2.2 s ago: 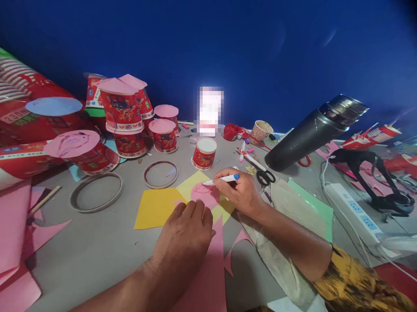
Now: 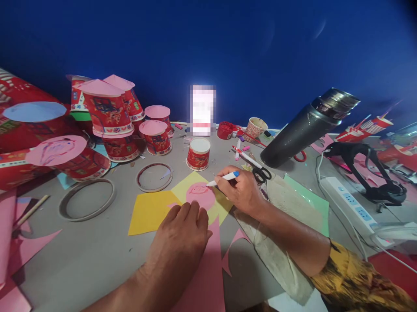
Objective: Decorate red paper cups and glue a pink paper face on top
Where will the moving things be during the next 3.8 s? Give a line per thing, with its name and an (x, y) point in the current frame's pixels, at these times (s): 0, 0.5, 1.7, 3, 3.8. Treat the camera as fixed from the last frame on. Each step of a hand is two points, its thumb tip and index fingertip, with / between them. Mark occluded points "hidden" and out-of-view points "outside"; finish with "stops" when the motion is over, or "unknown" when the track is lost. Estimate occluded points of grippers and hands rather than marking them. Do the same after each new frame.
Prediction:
white marker with blue end: (223, 179) (224, 183) (225, 182) (219, 185) (215, 185)
right hand: (216, 178)/(217, 183) (217, 183)/(218, 187) (218, 181)/(220, 186) (211, 183)/(213, 188) (207, 185)/(208, 188)

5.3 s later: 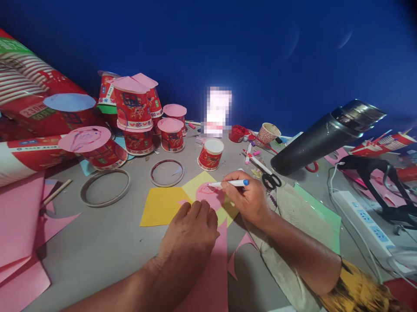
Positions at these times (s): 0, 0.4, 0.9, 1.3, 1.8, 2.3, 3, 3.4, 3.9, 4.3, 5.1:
white marker with blue end: (229, 184) (225, 185) (224, 186) (222, 186) (221, 189) (226, 184) (227, 183) (230, 182) stops
right hand: (223, 183)/(223, 186) (220, 184)/(219, 188) (217, 186)/(217, 188) (215, 187)/(215, 189) (213, 189)/(212, 191) (219, 184)/(218, 187) (219, 183)/(219, 186) (224, 181)/(223, 184) stops

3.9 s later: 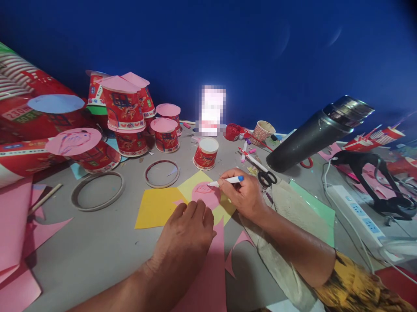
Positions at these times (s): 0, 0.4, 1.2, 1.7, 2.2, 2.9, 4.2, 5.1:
white marker with blue end: (225, 181) (224, 182) (227, 181) (237, 178) (241, 183) (240, 176) (239, 167) (239, 167)
pink paper circle with drawn face: (206, 194) (206, 195) (206, 194) (207, 194) (206, 194) (206, 194) (213, 184) (213, 187)
left hand: (205, 227)/(204, 221) (204, 226)/(204, 222) (202, 225)/(204, 222) (200, 205)/(198, 204) (200, 204)/(193, 193) (201, 203)/(193, 188) (209, 194)/(192, 162) (209, 199)/(206, 205)
right hand: (220, 181)/(221, 184) (218, 181)/(219, 184) (220, 180)/(221, 184) (228, 177)/(229, 180) (226, 184)/(225, 187) (229, 177)/(228, 175) (224, 187)/(231, 193) (222, 191)/(229, 197)

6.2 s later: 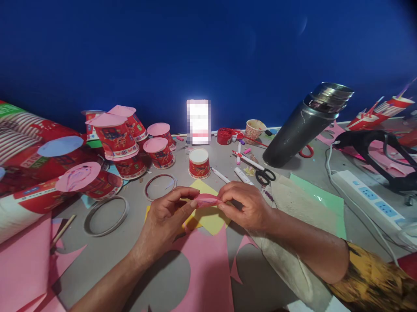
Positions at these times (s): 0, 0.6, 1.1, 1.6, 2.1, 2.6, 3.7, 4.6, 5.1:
pink paper circle with drawn face: (207, 199) (207, 203) (208, 205) (210, 211) (210, 214) (209, 208) (214, 208) (211, 207) (209, 205)
left hand: (201, 200)/(198, 197) (203, 202)/(199, 208) (202, 204)/(197, 210) (206, 209)/(201, 216) (206, 210)/(206, 217) (201, 206)/(197, 214) (212, 209)/(208, 214) (214, 214)/(210, 220) (210, 212)/(206, 217)
right hand: (218, 202)/(222, 209) (218, 202)/(219, 207) (214, 208)/(217, 206) (214, 204)/(217, 211) (215, 208)/(218, 214) (210, 220)/(216, 212) (213, 214)/(211, 203) stops

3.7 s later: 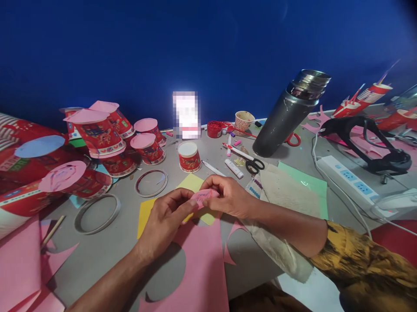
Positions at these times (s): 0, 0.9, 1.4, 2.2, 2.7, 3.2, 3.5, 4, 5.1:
pink paper circle with drawn face: (203, 198) (200, 198) (199, 196) (201, 199) (202, 200) (200, 199) (200, 201) (201, 203) (201, 208)
left hand: (201, 200)/(198, 205) (203, 204)/(200, 210) (199, 202)/(196, 208) (197, 198)/(193, 207) (196, 198)/(194, 208) (203, 203)/(201, 210) (203, 205)/(199, 214) (204, 207)/(200, 215) (204, 213)/(202, 222)
right hand: (202, 204)/(201, 195) (201, 206)/(202, 194) (202, 204)/(200, 192) (206, 211)/(199, 198) (204, 210)/(197, 197) (206, 208)/(201, 193) (203, 212)/(198, 194) (201, 214)/(195, 195) (206, 217)/(195, 202)

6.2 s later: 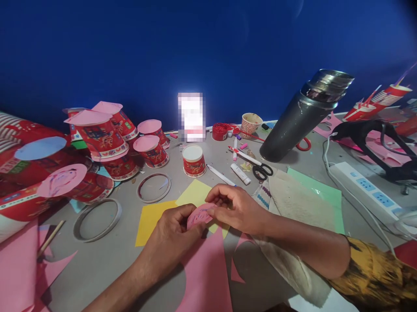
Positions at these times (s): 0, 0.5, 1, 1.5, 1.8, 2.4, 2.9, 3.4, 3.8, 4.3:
pink paper circle with drawn face: (201, 215) (197, 208) (198, 205) (200, 211) (196, 203) (192, 198) (191, 198) (172, 187) (161, 184) (165, 190)
black-handled scissors: (259, 169) (259, 169) (259, 169) (259, 169) (258, 168) (256, 166) (259, 168) (241, 193) (220, 210) (213, 214)
left hand: (209, 218)/(204, 229) (208, 216)/(206, 211) (196, 206)/(195, 223) (199, 210)/(197, 213) (197, 204)/(192, 214) (191, 199)/(184, 213) (190, 197)/(183, 212) (174, 193)/(171, 198) (160, 191)/(166, 189) (163, 194)/(167, 195)
right hand: (211, 212)/(208, 206) (217, 204)/(211, 208) (212, 206)/(214, 206) (207, 215)/(212, 209) (238, 165)/(238, 172) (261, 172)/(260, 168) (267, 176)/(269, 176) (237, 207)/(228, 192) (215, 239)/(223, 221) (205, 246)/(217, 227)

